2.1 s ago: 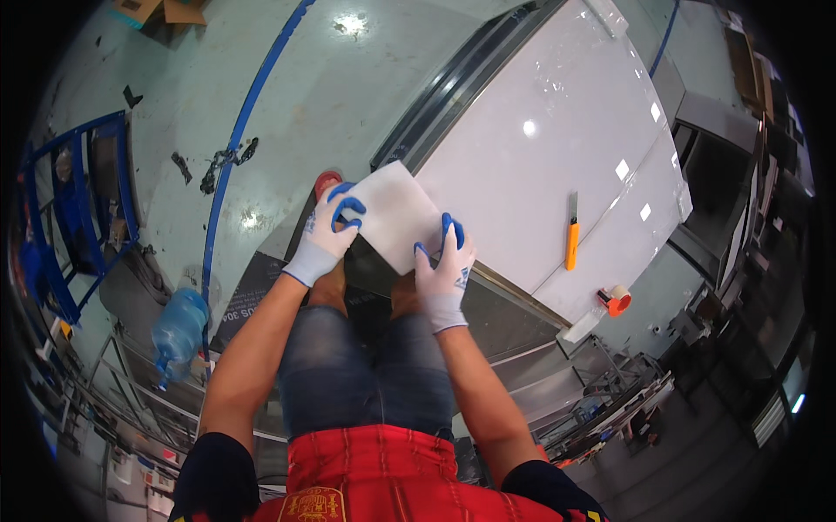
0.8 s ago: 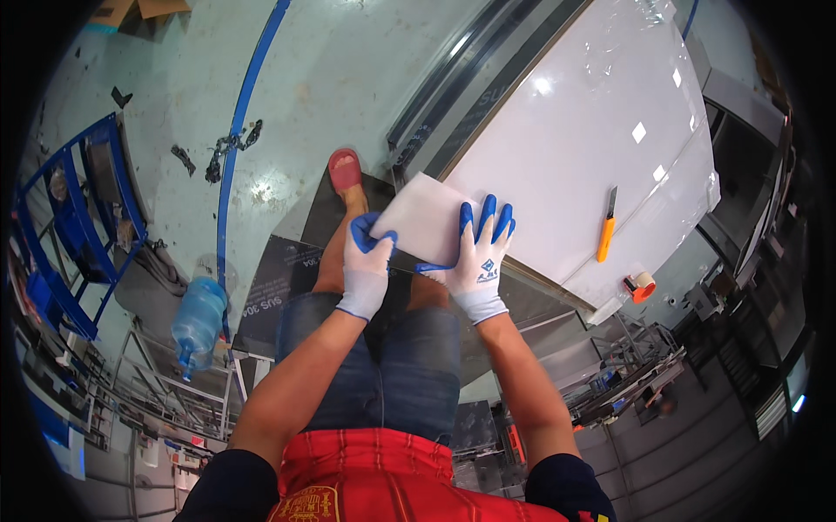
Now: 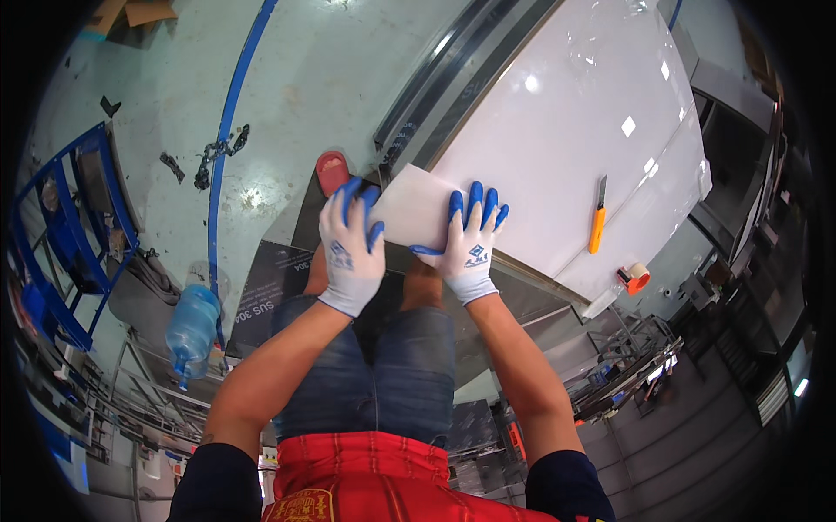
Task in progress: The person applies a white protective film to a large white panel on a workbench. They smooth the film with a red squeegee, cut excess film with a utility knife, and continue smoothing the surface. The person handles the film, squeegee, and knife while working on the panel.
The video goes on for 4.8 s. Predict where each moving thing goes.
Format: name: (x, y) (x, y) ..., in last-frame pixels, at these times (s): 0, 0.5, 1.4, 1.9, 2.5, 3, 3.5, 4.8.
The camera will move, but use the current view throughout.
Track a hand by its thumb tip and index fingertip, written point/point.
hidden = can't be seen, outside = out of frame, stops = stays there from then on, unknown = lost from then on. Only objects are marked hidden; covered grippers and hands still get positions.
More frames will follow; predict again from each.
white foam sheet: (415, 209) (422, 203) (394, 189) (382, 235) (473, 204) (456, 198) (460, 196) (485, 285)
yellow utility knife: (598, 219) (598, 219) (598, 219) (598, 219) (585, 217) (477, 274) (467, 272) (562, 324)
left hand: (384, 231)/(374, 197) (421, 214)/(401, 165) (390, 200)/(363, 166) (394, 260)/(366, 230) (452, 198)/(441, 155) (438, 247)/(450, 226) (439, 246)/(454, 225) (480, 279)/(480, 236)
right hand: (418, 249)/(455, 190) (408, 247)/(446, 190) (409, 228)/(423, 182) (417, 275)/(424, 236) (574, 228)/(594, 209) (465, 286)/(477, 258) (449, 283)/(467, 258) (527, 318)/(543, 296)

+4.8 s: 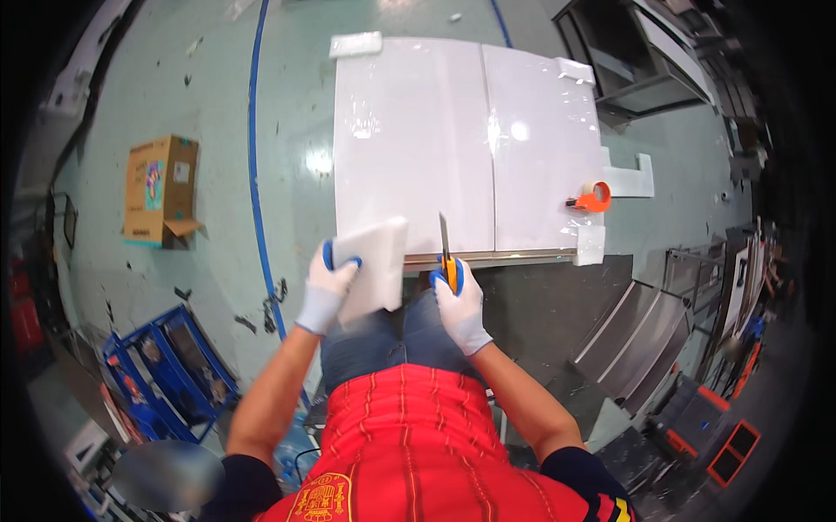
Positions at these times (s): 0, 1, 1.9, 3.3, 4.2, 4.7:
white foam sheet: (372, 268) (346, 248) (299, 121) (292, 83) (319, 98) (341, 102)
yellow utility knife: (448, 261) (404, 250) (421, 265) (401, 256) (428, 258) (438, 230)
left hand: (355, 262)/(349, 244) (307, 224)/(308, 205) (247, 157)/(298, 131) (237, 123)/(295, 96) (257, 113)/(326, 86) (264, 118)/(349, 108)
right hand: (434, 277)/(440, 258) (394, 263)/(402, 213) (418, 291)/(408, 245) (389, 281)/(402, 252) (413, 267)/(424, 229) (415, 252)/(426, 220)

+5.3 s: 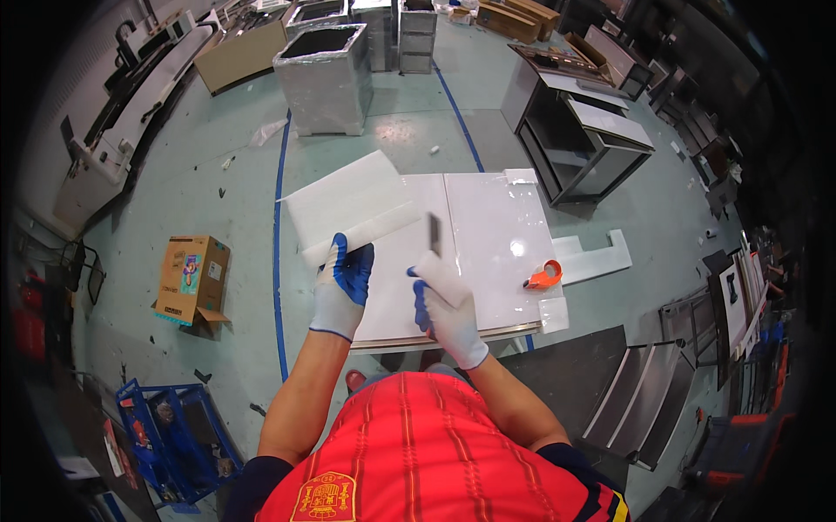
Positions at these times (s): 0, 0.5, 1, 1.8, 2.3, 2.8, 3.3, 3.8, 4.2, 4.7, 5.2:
white foam sheet: (347, 206) (364, 302) (349, 346) (375, 343) (368, 343) (364, 338) (364, 355) (357, 352) (355, 340) stops
yellow utility knife: (435, 245) (483, 412) (428, 384) (415, 277) stops
orange tape dispenser: (545, 275) (545, 275) (545, 275) (545, 275) (545, 275) (545, 275) (545, 275) (558, 280) (492, 308) (418, 347) (383, 355)
small white foam offcut: (441, 278) (535, 352) hidden hidden hidden hidden hidden hidden hidden hidden hidden
left hand: (340, 239)/(345, 232) (347, 317)/(345, 313) (350, 363)/(339, 356) (375, 366)/(347, 348) (344, 357)/(342, 349) (368, 356)/(344, 346) (353, 360)/(333, 353) (344, 359)/(326, 350) (344, 358)/(328, 348) (383, 352)/(389, 346) (356, 360)/(360, 357)
right hand: (423, 286)/(412, 266) (500, 392)/(484, 392) (429, 385)/(428, 384) (428, 297)/(425, 274) (387, 367)/(369, 348) (378, 367)/(360, 350) (469, 314)/(469, 295) (562, 295)/(565, 278) (502, 327)/(499, 306) (433, 360)/(426, 341) (397, 377)/(390, 345)

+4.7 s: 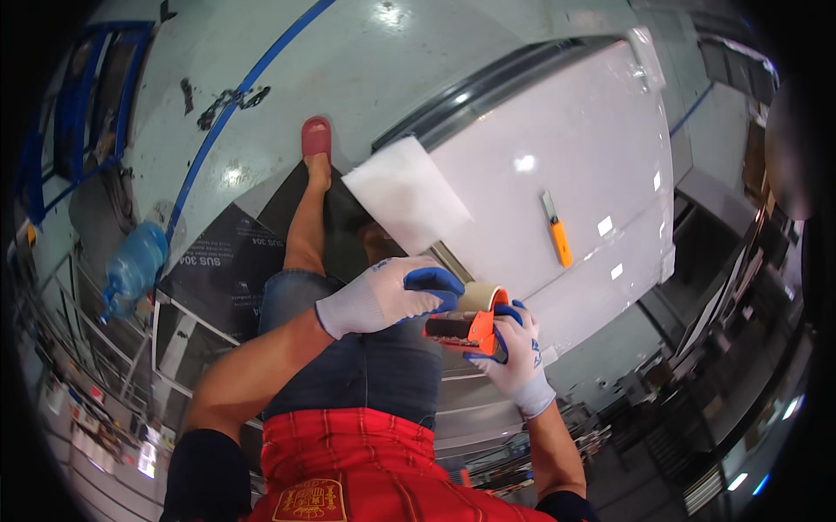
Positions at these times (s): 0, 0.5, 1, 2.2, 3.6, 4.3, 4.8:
white foam sheet: (406, 196) (406, 196) (406, 196) (406, 196) (422, 202) (419, 176) (433, 188)
orange tape dispenser: (470, 321) (428, 295) (486, 305) (508, 327) (500, 286) (468, 266) (315, 29)
left hand: (441, 309)/(451, 291) (380, 241)/(390, 239) (362, 120)/(367, 122) (412, 160)/(410, 159) (425, 209)/(385, 180) (429, 191)/(388, 172) (446, 191)/(408, 167)
right hand: (466, 357)/(485, 324) (424, 376)/(458, 302) (459, 390)/(523, 320) (496, 398)/(545, 342) (494, 361)/(538, 304) (457, 339)/(503, 279) (281, 37)/(321, 22)

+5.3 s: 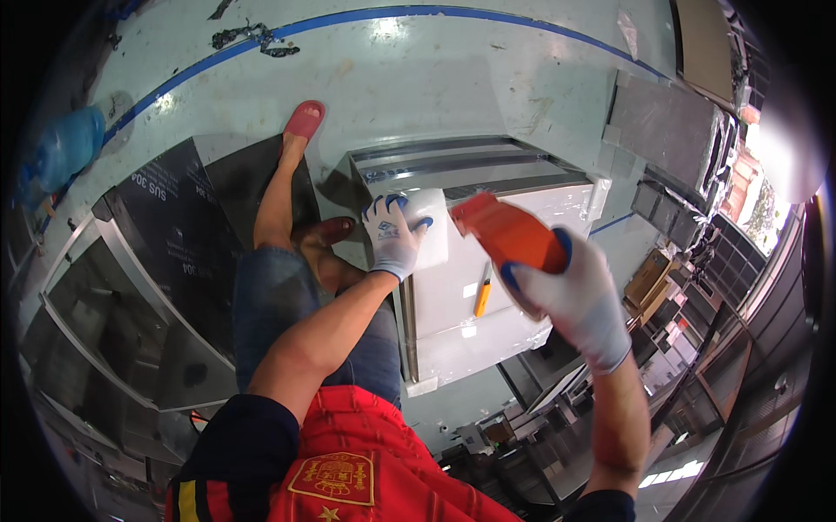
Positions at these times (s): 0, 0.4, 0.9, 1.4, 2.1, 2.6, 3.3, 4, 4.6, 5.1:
white foam sheet: (421, 224) (415, 232) (418, 237) (427, 242) (410, 227) (414, 233) stops
orange tape dispenser: (512, 241) (476, 322) (432, 302) (429, 296) (444, 315) (454, 305) (462, 348) (431, 308) (455, 287) (449, 305)
left hand: (425, 224)/(401, 200) (404, 218)/(393, 187) (395, 217)/(411, 192) (419, 245)/(431, 214) (428, 262)/(445, 239) (428, 282)/(448, 267) (442, 289)/(450, 282) (402, 258)/(404, 259) (380, 188)/(377, 184) (382, 194)/(376, 184)
right hand: (510, 266)/(531, 269) (469, 357)/(489, 335) (421, 332)/(442, 312) (419, 325)/(444, 304) (439, 327)/(454, 316) (438, 294)/(448, 300) (451, 380)/(478, 345) (424, 353)/(458, 300) (442, 325)/(485, 281) (436, 341)/(477, 297)

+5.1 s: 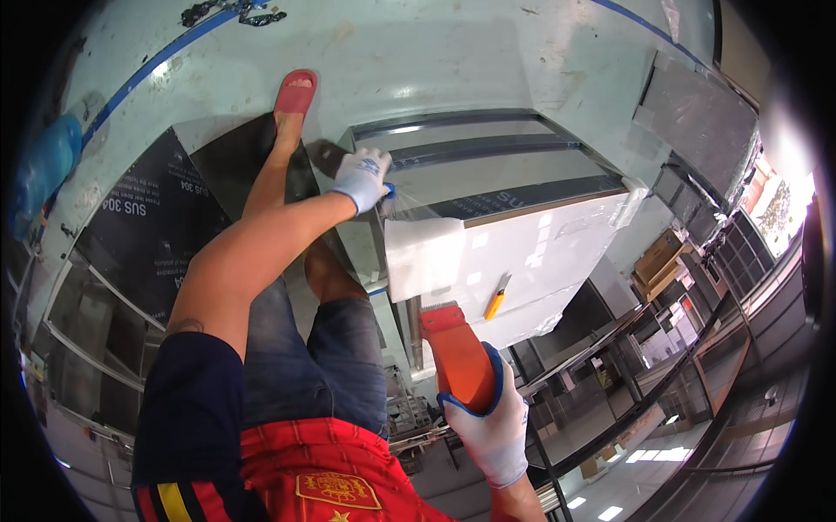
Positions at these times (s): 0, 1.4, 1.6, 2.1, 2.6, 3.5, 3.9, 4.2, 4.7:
orange tape dispenser: (458, 358) (429, 333) (432, 323) (441, 371) (456, 389) (494, 344) (492, 326) (473, 324) (459, 345)
left hand: (388, 186)/(382, 173) (420, 283)/(451, 257) (420, 290)/(450, 273) (425, 309)/(455, 288) (450, 298)/(449, 321) (401, 166)/(399, 164) (401, 188)/(396, 152) (422, 207)/(419, 192) (441, 276)/(455, 250)
right hand: (442, 400)/(489, 346) (421, 355)/(444, 336) (422, 338)/(440, 325) (434, 368)/(444, 361) (440, 423)/(478, 385) (476, 389)/(514, 337) (477, 363)/(510, 320) (462, 360)/(493, 322) (450, 367)/(471, 348)

